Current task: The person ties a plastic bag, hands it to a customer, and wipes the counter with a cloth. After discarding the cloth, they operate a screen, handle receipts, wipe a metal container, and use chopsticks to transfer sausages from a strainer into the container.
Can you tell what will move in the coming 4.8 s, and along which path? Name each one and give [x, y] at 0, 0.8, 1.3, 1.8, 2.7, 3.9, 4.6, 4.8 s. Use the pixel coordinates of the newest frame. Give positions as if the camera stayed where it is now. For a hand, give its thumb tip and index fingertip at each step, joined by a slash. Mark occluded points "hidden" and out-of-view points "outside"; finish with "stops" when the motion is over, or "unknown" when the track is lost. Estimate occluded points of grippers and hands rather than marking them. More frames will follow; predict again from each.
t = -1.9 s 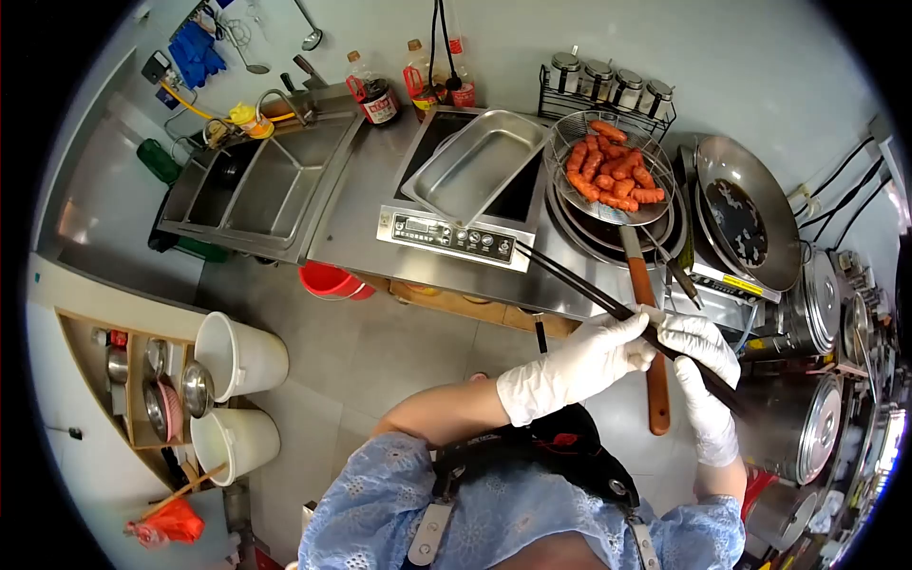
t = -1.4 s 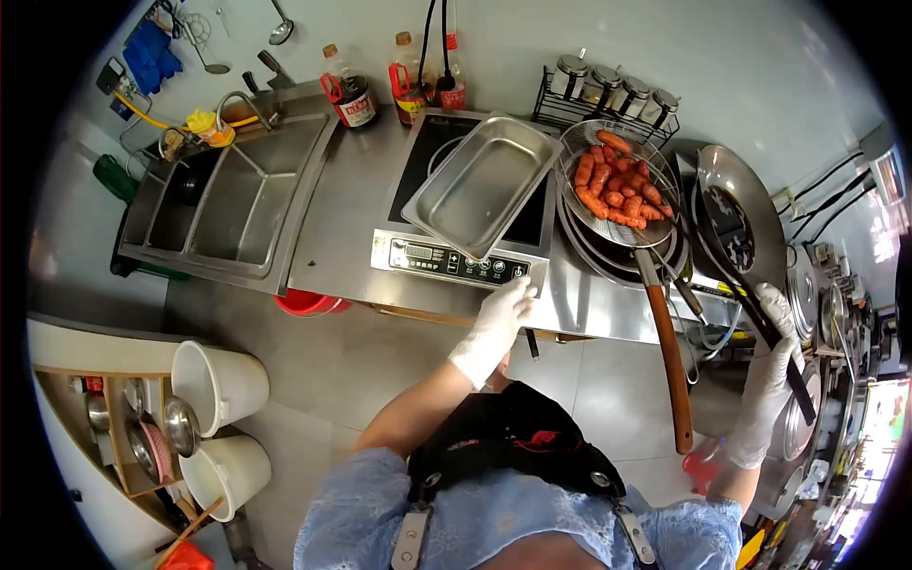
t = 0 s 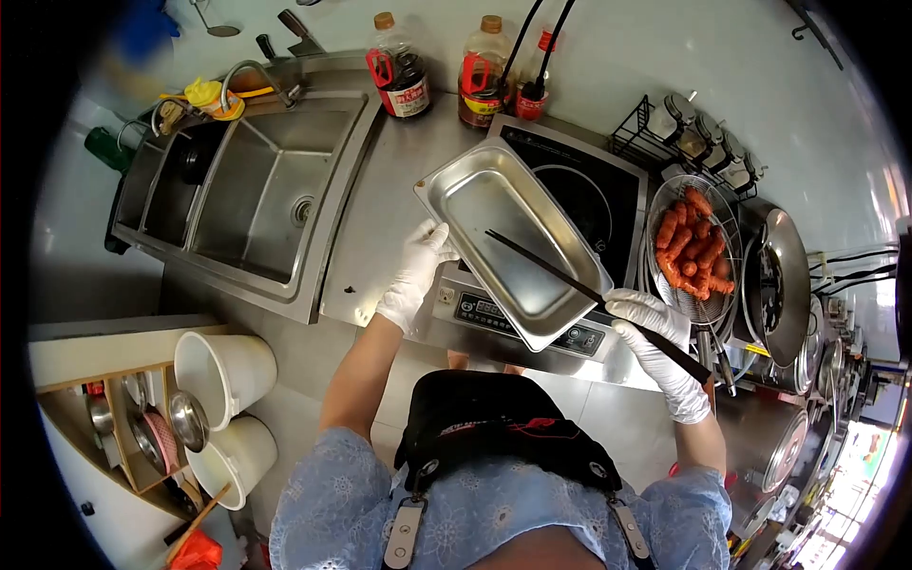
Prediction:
rectangular metal container: [513, 242] [519, 236] [530, 231] [530, 231] [530, 231] [530, 231] [530, 231] [518, 233]
pair of long dark chopsticks: [601, 301] [598, 274] [348, 159] [444, 211] [684, 276] hidden [686, 277] [686, 277]
blue cloth: hidden hidden hidden hidden hidden outside [523, 523] [544, 514]
left hand: [446, 226]/[453, 225] [450, 213]/[455, 217] [390, 272]/[400, 271] [394, 296]/[404, 295] [454, 327]/[458, 322] [522, 461]/[519, 463] [572, 335]/[580, 328] [539, 318]/[561, 315]
right hand: [610, 332]/[612, 307] [609, 305]/[615, 286] [372, 163]/[367, 152] [499, 207]/[476, 203] [671, 302]/[680, 282] outside [544, 536]/[541, 526] [571, 523]/[565, 502]

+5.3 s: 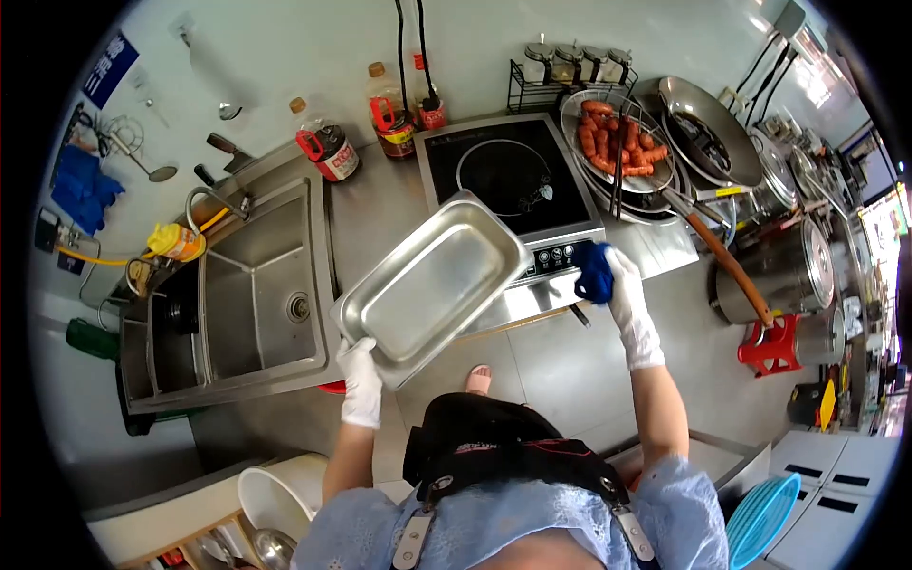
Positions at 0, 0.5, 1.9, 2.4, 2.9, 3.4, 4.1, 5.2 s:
rectangular metal container: [432, 288] [440, 337] [482, 271] [528, 245] [521, 268] [507, 262] [480, 206] [515, 194]
pair of long dark chopsticks: [620, 162] [620, 162] [620, 162] [620, 162] [620, 162] [620, 162] [620, 163] [668, 131]
blue cloth: [591, 272] [516, 261] [572, 279] [501, 344] [696, 436] hidden hidden hidden
left hand: [373, 338]/[367, 323] [364, 362]/[364, 345] [410, 317]/[406, 301] [467, 296]/[461, 291] [486, 334]/[488, 326] [480, 328]/[478, 315] [459, 249]/[455, 247] [512, 230]/[507, 229]
right hand: [608, 249]/[592, 248] [506, 252]/[507, 242] [577, 260]/[574, 259] [499, 334]/[513, 323] [701, 435]/[706, 429] [696, 487]/[711, 484] [628, 172]/[622, 162] [681, 123]/[682, 122]

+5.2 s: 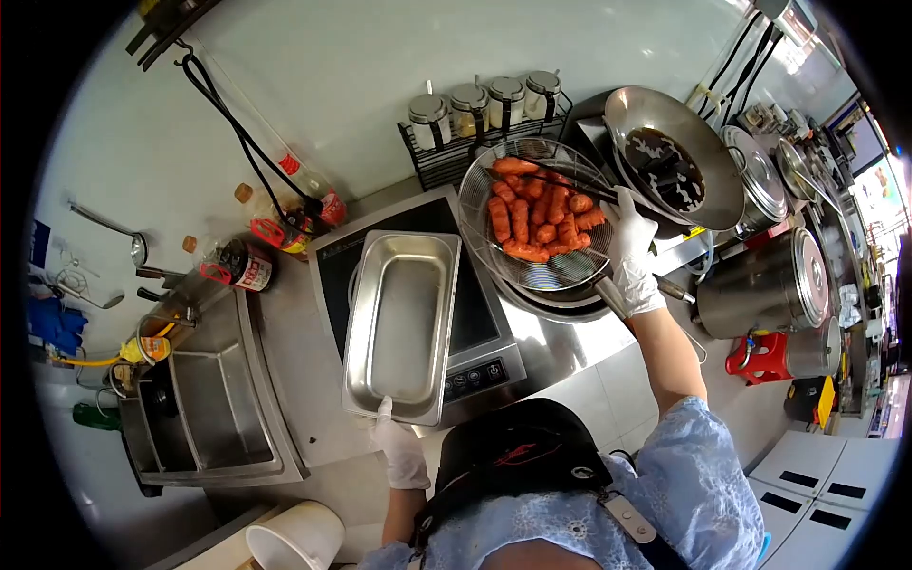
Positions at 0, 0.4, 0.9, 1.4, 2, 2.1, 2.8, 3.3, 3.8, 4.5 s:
pair of long dark chopsticks: [606, 194] [576, 219] [518, 254] [622, 234] [600, 258] [601, 261] [490, 296] [585, 258] [577, 261] [604, 302]
fried red sausage: [514, 165] [463, 191] [384, 278] stops
fried red sausage: [520, 219] [520, 219] [520, 219] [520, 219] [524, 200] [522, 196] [404, 272] [412, 272] stops
fried red sausage: [499, 218] [499, 218] [499, 218] [499, 218] [499, 218] [499, 218] [499, 218] [499, 217] [472, 220] [434, 271]
left hand: [384, 397]/[385, 388] [375, 395]/[366, 383] [374, 393]/[365, 379] [376, 393]/[363, 378] [374, 393]/[368, 378] [373, 393]/[367, 378] [374, 393]/[360, 379] [373, 393]/[363, 381] [372, 392]/[364, 378] [382, 397]/[372, 383]
right hand: [620, 192]/[621, 188] [606, 223]/[596, 219] [539, 246]/[532, 243] [631, 233]/[628, 230] [606, 263]/[600, 257] [613, 269]/[606, 263] [493, 300]/[491, 290] [591, 253]/[586, 251] [626, 271]/[615, 267] [598, 306]/[599, 297]

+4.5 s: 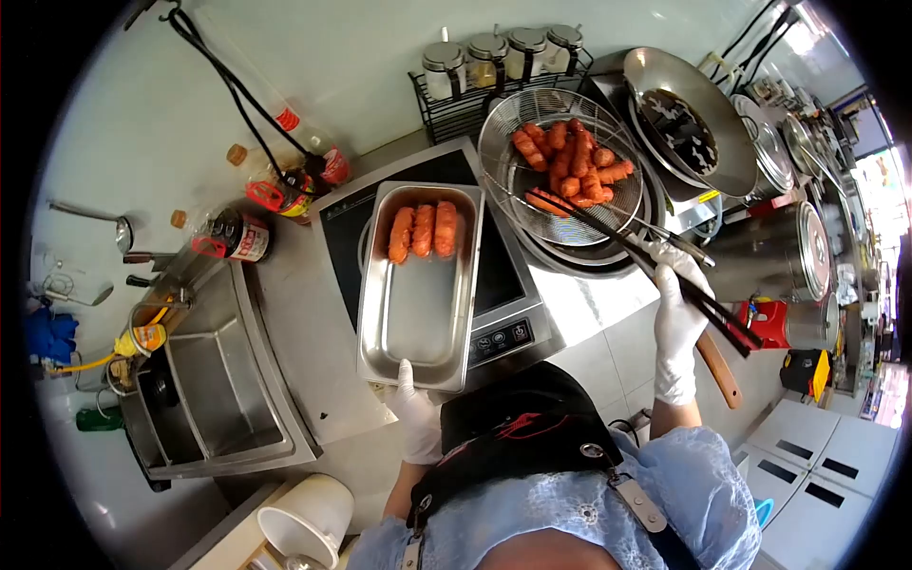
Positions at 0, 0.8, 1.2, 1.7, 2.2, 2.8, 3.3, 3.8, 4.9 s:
pair of long dark chopsticks: [648, 262] [646, 233] [514, 304] [652, 211] [639, 141] [646, 200] [538, 317] [622, 187] [554, 291]
fried red sausage: [547, 202] [533, 185] [403, 286] stops
fried red sausage: hidden hidden hidden [559, 138] [567, 136] [524, 160] [411, 284] [417, 277] [414, 277]
fried red sausage: [527, 148] [527, 148] [527, 148] [527, 148] [527, 148] [527, 148] [527, 148] [524, 143] [432, 281]
left hand: [403, 366]/[390, 351] [403, 365]/[387, 354] [404, 363]/[396, 351] [404, 363]/[407, 348] [401, 365]/[393, 352] [413, 364]/[410, 352] stops
right hand: [652, 266]/[652, 257] [691, 243]/[680, 240] [533, 302]/[527, 299] [657, 219]/[654, 207] [636, 133]/[637, 130] [682, 207]/[673, 206] [544, 321]/[543, 305] [616, 185]/[615, 177] [559, 291]/[557, 281]

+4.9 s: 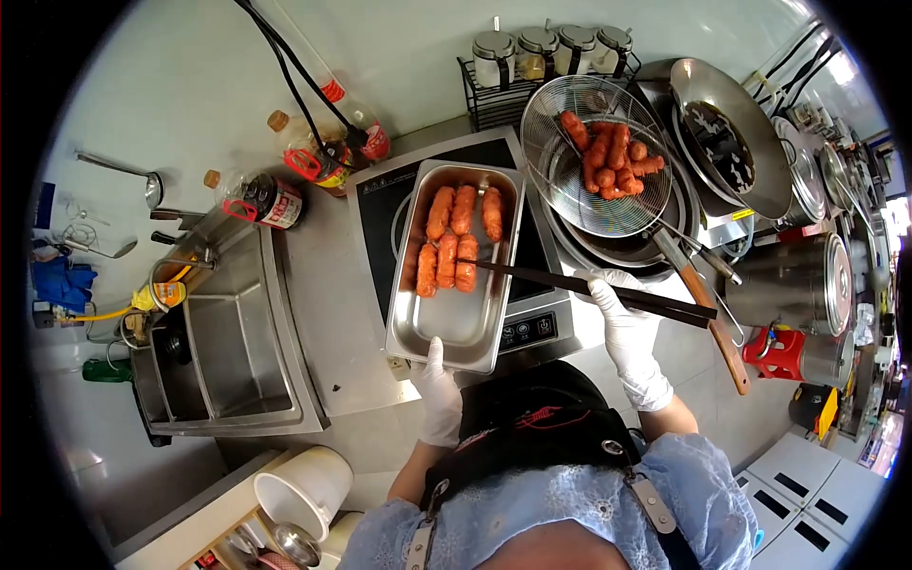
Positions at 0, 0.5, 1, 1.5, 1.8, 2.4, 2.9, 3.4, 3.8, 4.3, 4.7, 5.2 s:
pair of long dark chopsticks: [587, 286] [531, 306] [720, 208] [735, 214] [724, 210] [723, 233] [589, 274] [571, 296] [581, 293] [590, 293] [594, 289] [583, 279]
fried red sausage: [492, 214] [493, 214] [497, 213] [495, 214] [494, 214] [492, 214] [496, 214] [499, 217] [505, 225] stops
fried red sausage: [446, 259] [446, 259] [452, 261] [448, 262] [448, 263] [449, 262] [451, 262] [452, 261] [457, 263] [466, 272] stops
fried red sausage: [466, 264] [467, 261] [482, 264] [479, 265] [479, 266] [481, 265] [484, 264] [484, 266] [488, 272] stops
fried red sausage: hidden hidden [657, 166] [657, 166] [656, 163] [657, 162] [479, 209] [480, 215] [487, 219] stops
right hand: [593, 287]/[591, 277] [539, 330]/[532, 312] [722, 211]/[724, 202] [754, 214]/[748, 211] [746, 216]/[743, 214] [762, 259]/[752, 253] [605, 273]/[600, 274] [561, 294]/[563, 283] [568, 292]/[575, 276] [575, 288]/[581, 279] [573, 282]/[584, 281] [566, 273]/[572, 272]

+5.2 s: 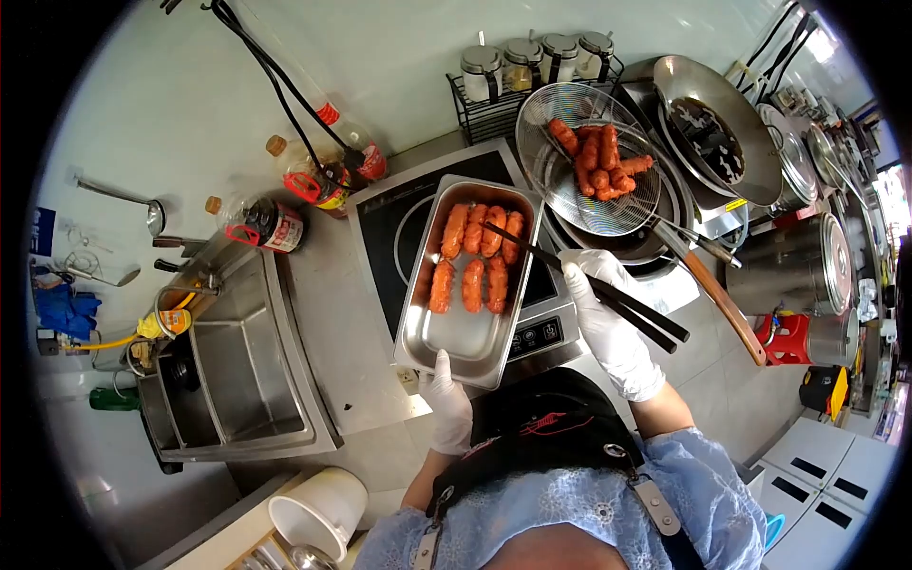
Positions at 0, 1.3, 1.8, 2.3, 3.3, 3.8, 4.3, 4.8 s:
pair of long dark chopsticks: [584, 278] [576, 293] [584, 278] [723, 224] [655, 261] [549, 352] [562, 373] [698, 212]
fried red sausage: hidden hidden hidden [627, 146] [510, 204] [431, 333] [453, 329] [452, 335]
left hand: [443, 351]/[427, 338] [441, 350]/[426, 334] [443, 353]/[434, 339] [441, 350]/[424, 337] [437, 349]/[437, 338] [417, 359]/[432, 342] stops
right hand: [567, 274]/[573, 272] [568, 298]/[567, 282] [567, 285]/[571, 272] [730, 229]/[729, 219] [700, 260]/[685, 261] [564, 351]/[560, 350] [555, 387]/[552, 372] [709, 215]/[705, 207]

